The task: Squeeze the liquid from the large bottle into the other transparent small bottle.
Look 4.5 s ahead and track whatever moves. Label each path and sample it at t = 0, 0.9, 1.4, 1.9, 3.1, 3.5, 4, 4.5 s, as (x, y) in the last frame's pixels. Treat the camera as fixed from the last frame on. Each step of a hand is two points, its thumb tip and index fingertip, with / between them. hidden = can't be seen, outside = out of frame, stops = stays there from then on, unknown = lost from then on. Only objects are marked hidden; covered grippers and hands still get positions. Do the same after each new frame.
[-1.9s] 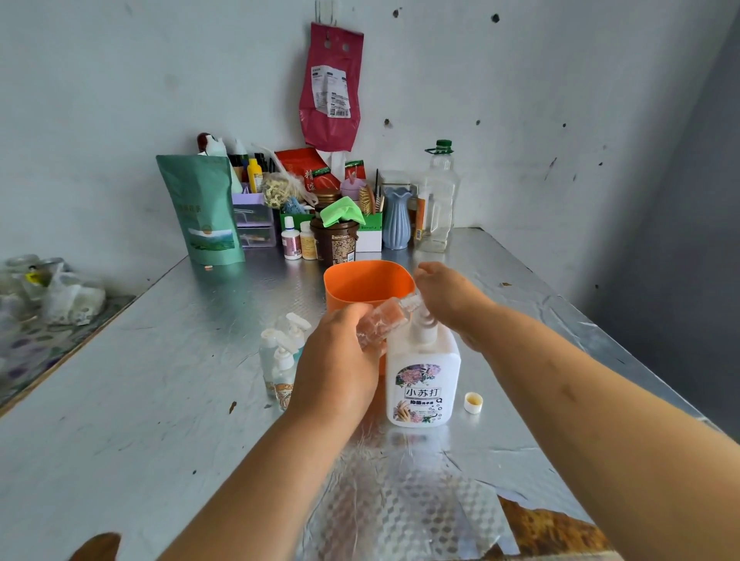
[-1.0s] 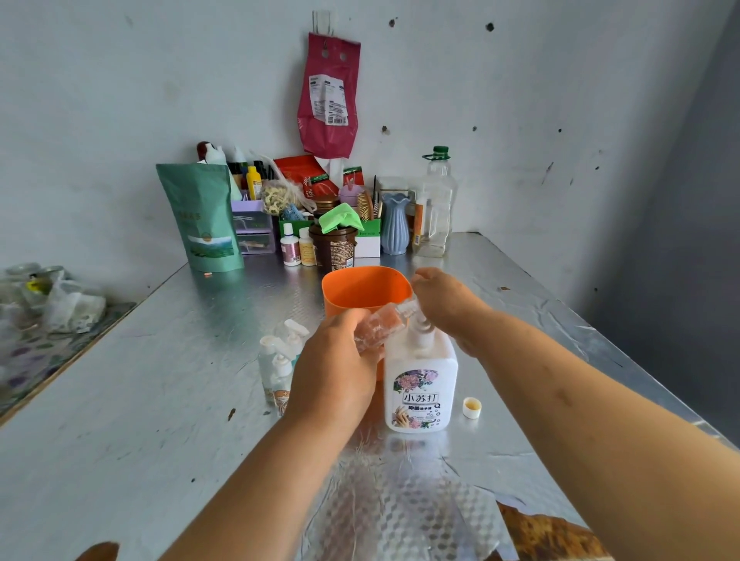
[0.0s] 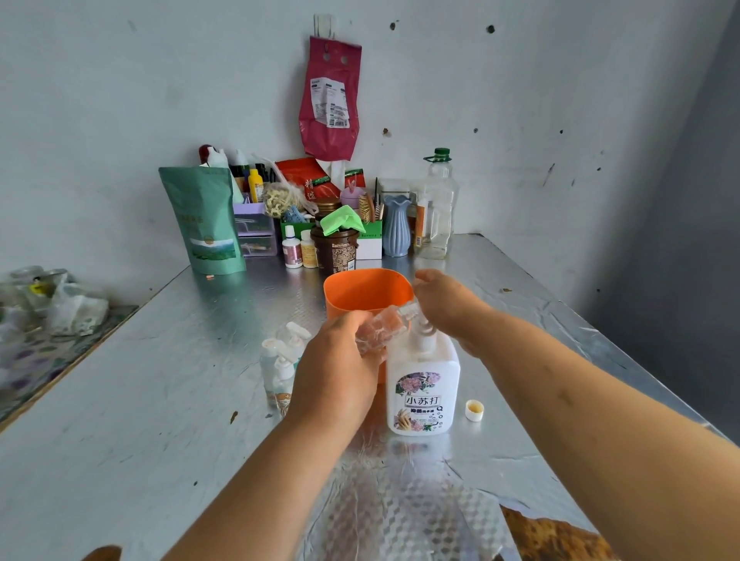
left hand: (389, 338)/(384, 313) (389, 339)/(386, 315) (387, 347)/(385, 325) (391, 338)/(388, 314) (375, 351)/(381, 317) (382, 352)/(382, 322) stops
right hand: (419, 282)/(417, 276) (417, 282)/(414, 278) (419, 289)/(416, 283) (418, 281)/(413, 292) (418, 284)/(414, 284) (422, 287)/(417, 288) (418, 284)/(413, 282) (420, 285)/(417, 280)

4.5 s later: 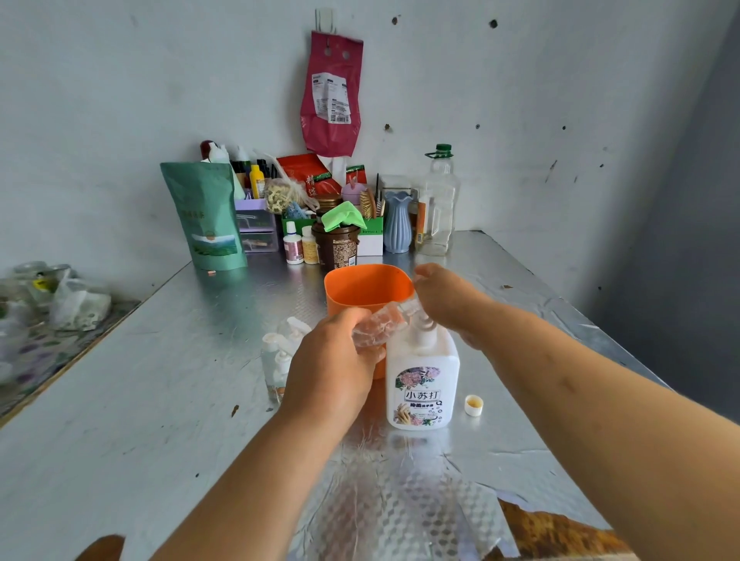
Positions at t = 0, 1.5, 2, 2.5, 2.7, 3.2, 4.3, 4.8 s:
right hand: (420, 281)/(417, 275) (423, 282)/(417, 277) (419, 276)/(419, 272) (420, 291)/(408, 290) (417, 280)/(415, 283) stops

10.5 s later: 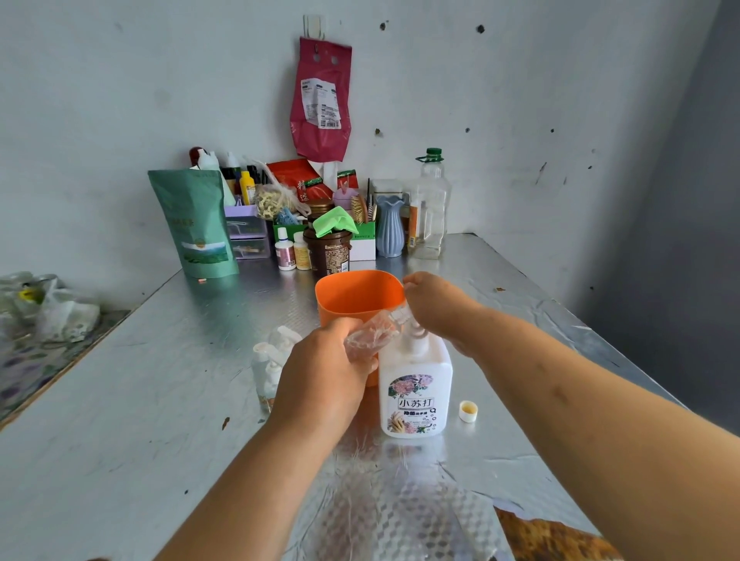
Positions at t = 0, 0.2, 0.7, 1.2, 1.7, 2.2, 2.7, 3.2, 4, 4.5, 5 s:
right hand: (416, 299)/(408, 295) (418, 302)/(405, 299) (418, 302)/(401, 300) (419, 303)/(407, 297) (417, 307)/(405, 302) (412, 290)/(408, 287) (423, 301)/(411, 297) (422, 299)/(411, 298) (419, 292)/(413, 287) (417, 291)/(407, 280) (423, 292)/(413, 290)

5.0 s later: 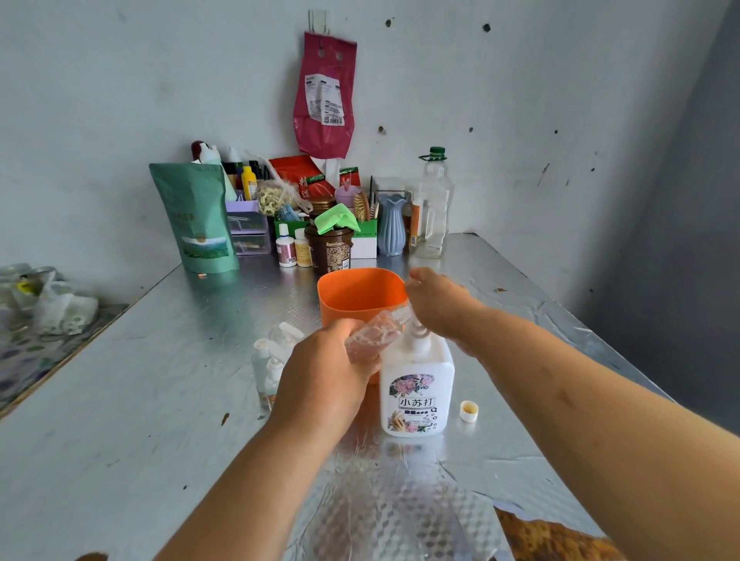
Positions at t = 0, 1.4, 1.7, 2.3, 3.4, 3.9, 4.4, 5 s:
right hand: (426, 291)/(416, 289) (421, 297)/(410, 284) (425, 295)/(413, 281) (428, 295)/(412, 288) (427, 301)/(405, 278) (429, 294)/(416, 287) (428, 300)/(405, 284) (422, 294)/(407, 282)

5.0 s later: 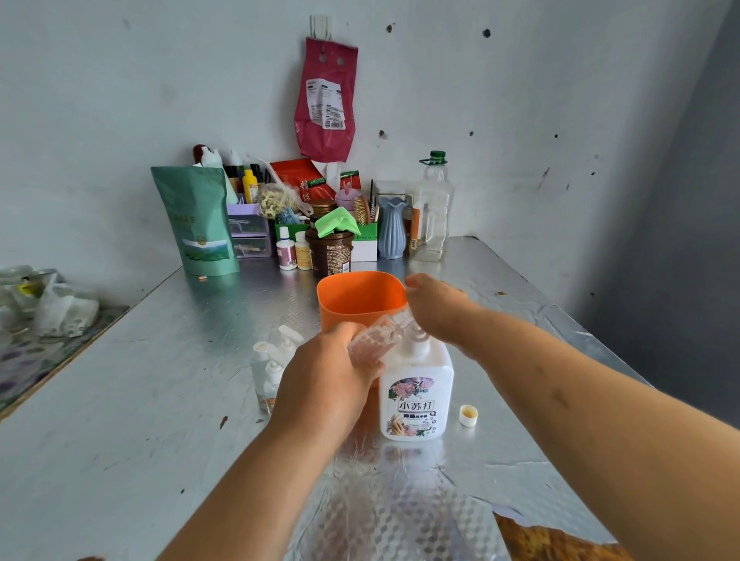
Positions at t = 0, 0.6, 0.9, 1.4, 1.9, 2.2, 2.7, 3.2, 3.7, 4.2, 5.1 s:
left hand: (387, 352)/(377, 333) (387, 355)/(375, 340) (386, 353)/(374, 334) (388, 337)/(376, 332) (387, 343)/(375, 331) (386, 351)/(375, 338) stops
right hand: (421, 298)/(407, 285) (423, 302)/(407, 294) (402, 277)/(402, 289) (406, 263)/(404, 282) (405, 289)/(399, 294) (412, 288)/(411, 281) (403, 284)/(401, 292) (409, 287)/(400, 278) (402, 269)/(407, 292) (408, 286)/(404, 295) (408, 285)/(405, 293)

